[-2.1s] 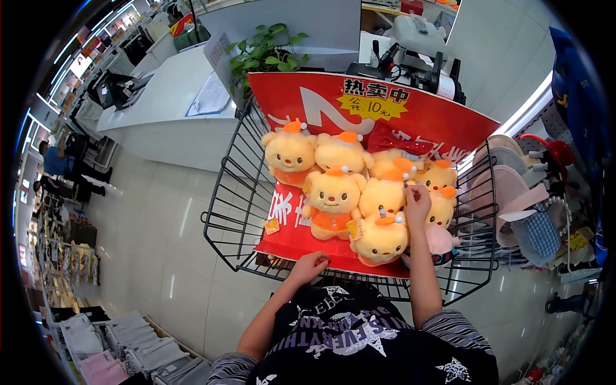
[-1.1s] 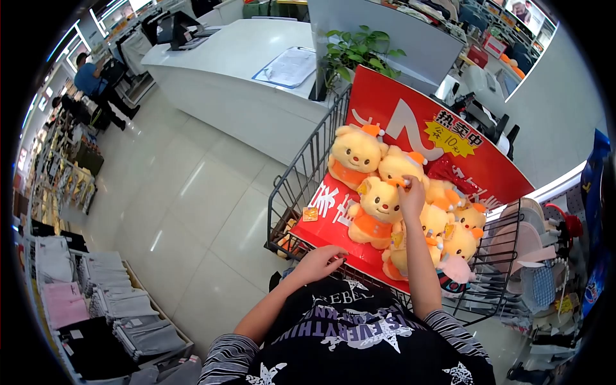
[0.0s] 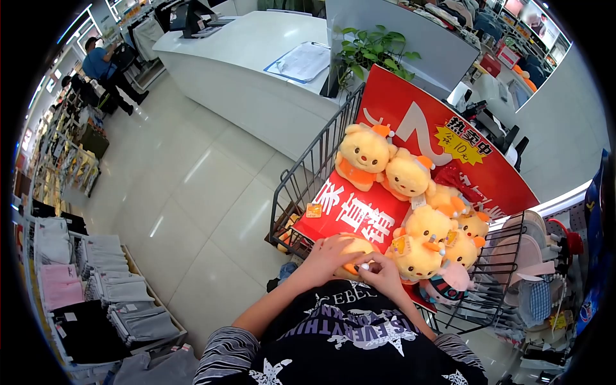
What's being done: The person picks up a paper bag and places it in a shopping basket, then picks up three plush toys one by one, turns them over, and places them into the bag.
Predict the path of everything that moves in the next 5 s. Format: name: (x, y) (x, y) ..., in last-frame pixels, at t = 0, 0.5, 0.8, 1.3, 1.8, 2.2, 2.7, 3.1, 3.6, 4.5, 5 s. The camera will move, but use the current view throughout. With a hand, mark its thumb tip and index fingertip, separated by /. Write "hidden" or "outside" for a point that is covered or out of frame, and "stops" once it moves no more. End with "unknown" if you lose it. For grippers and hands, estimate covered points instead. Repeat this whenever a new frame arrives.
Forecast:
yellow plush bear with orange shirt: (355, 254) (348, 249) (327, 267) (359, 222) (368, 227) (368, 240) (374, 245) (380, 249) (374, 244) (376, 233) (443, 260)
brown paper bag: (284, 231) (284, 231) (284, 231) (284, 231) (284, 231) (284, 231) (284, 222) (285, 227) (271, 221) (163, 173) (352, 175)
yellow plush bear with orange shirt: hidden hidden hidden hidden (295, 231) (295, 231) (295, 231) (298, 229) (288, 231) (204, 118) (493, 113)
left hand: (339, 272)/(359, 251) (337, 255)/(348, 242) (310, 262)/(310, 255) (193, 223)/(210, 216) (249, 216)/(254, 218) (274, 238)/(274, 241) (279, 220)/(278, 219) (284, 228)/(283, 229) (262, 222)/(263, 223) unknown
right hand: (360, 271)/(358, 266) (357, 271)/(367, 246) (346, 287)/(348, 247) (347, 266)/(356, 245) (353, 242)/(359, 232) (337, 259)/(351, 252) unknown

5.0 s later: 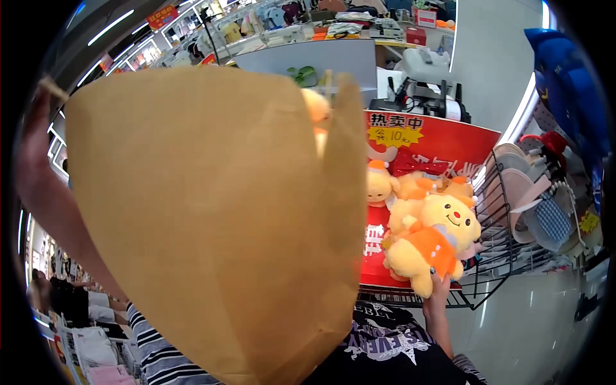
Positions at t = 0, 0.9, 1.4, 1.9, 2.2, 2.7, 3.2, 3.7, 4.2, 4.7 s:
yellow plush bear with orange shirt: (435, 240) (449, 234) stops
brown paper bag: (221, 221) (353, 226) (353, 230) (348, 232) (352, 244) (347, 234) stops
yellow plush bear with orange shirt: (316, 117) (366, 183) (364, 187) (359, 197) (347, 216) (346, 203) (350, 207) (339, 253) (343, 259) (345, 253)
right hand: (433, 272)/(439, 259) (443, 259)/(467, 247) (407, 191)/(414, 178) (397, 194)/(392, 187) (384, 204)/(380, 201) (372, 233)/(354, 202) (371, 221)/(370, 195) (374, 250)/(355, 240) (357, 257)/(353, 255) (471, 219)/(473, 226)

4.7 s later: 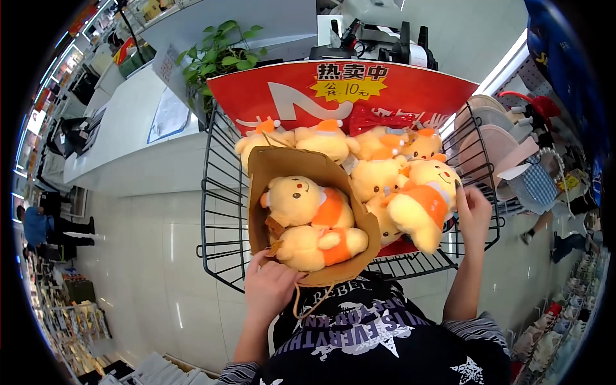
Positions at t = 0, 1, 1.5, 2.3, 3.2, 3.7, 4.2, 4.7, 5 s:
yellow plush bear with orange shirt: (424, 201) (399, 169) (298, 224) (301, 222) (328, 217) stops
brown paper bag: (310, 216) (299, 219) (299, 223) (306, 224) (301, 239) (297, 250) (292, 241) (289, 239) (303, 238)
left hand: (305, 275)/(294, 277) (306, 279)/(299, 280) (298, 287)/(291, 288) (297, 275)/(275, 255) (286, 300)/(272, 275) (294, 309)/(286, 307) (285, 277)/(279, 276) (297, 267)/(296, 262) (298, 262)/(296, 244)
right hand: (459, 190)/(459, 196) (415, 224)/(407, 199) (339, 223)/(336, 204) (329, 236)/(294, 212) (294, 222)/(281, 197) (282, 237)/(293, 230) (298, 291)/(305, 279) (320, 283)/(314, 277) (328, 311)/(321, 304)

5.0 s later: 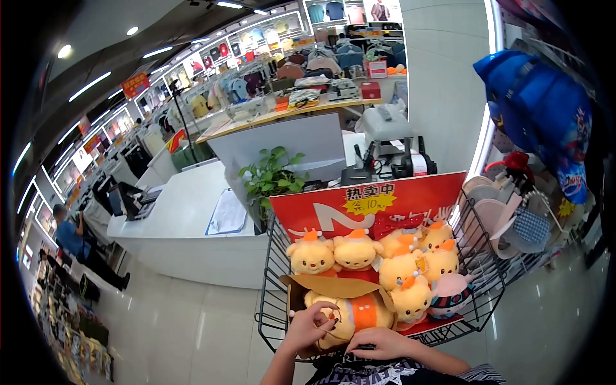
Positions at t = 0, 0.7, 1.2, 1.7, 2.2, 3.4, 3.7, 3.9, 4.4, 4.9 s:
brown paper bag: (339, 306) (349, 307) (355, 302) (344, 300) (341, 303) (344, 296) (344, 294) (344, 293) (343, 294) (346, 297)
left hand: (334, 322)/(333, 310) (331, 282)/(339, 271) (337, 276)/(343, 265) (300, 281)/(296, 274) (289, 308)/(283, 312) (401, 319)/(387, 316) (393, 306)/(381, 307) (385, 303)/(376, 310) (378, 310)/(369, 315) (336, 376)/(337, 367)
right hand: (355, 354)/(350, 351) (389, 354)/(384, 351) (392, 322)/(407, 294) (390, 296)/(400, 275) (397, 276)/(400, 278) (372, 257)/(378, 263) (372, 255)/(376, 264) (372, 254)/(375, 259) (365, 259)/(362, 249) (333, 275)/(337, 274)

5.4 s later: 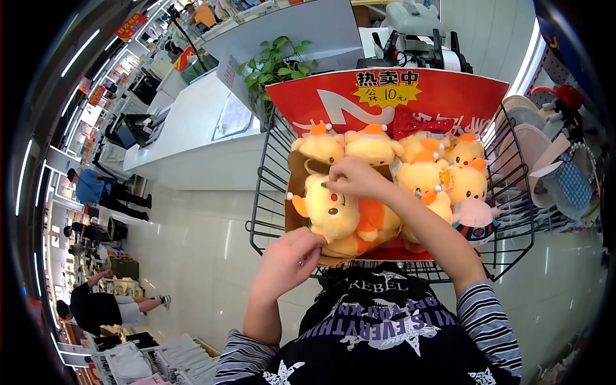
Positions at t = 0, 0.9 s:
brown paper bag: (339, 210) (322, 233)
left hand: (317, 251)/(320, 244) (270, 253)/(270, 242)
right hand: (330, 188)/(336, 186) (319, 209)/(336, 212)

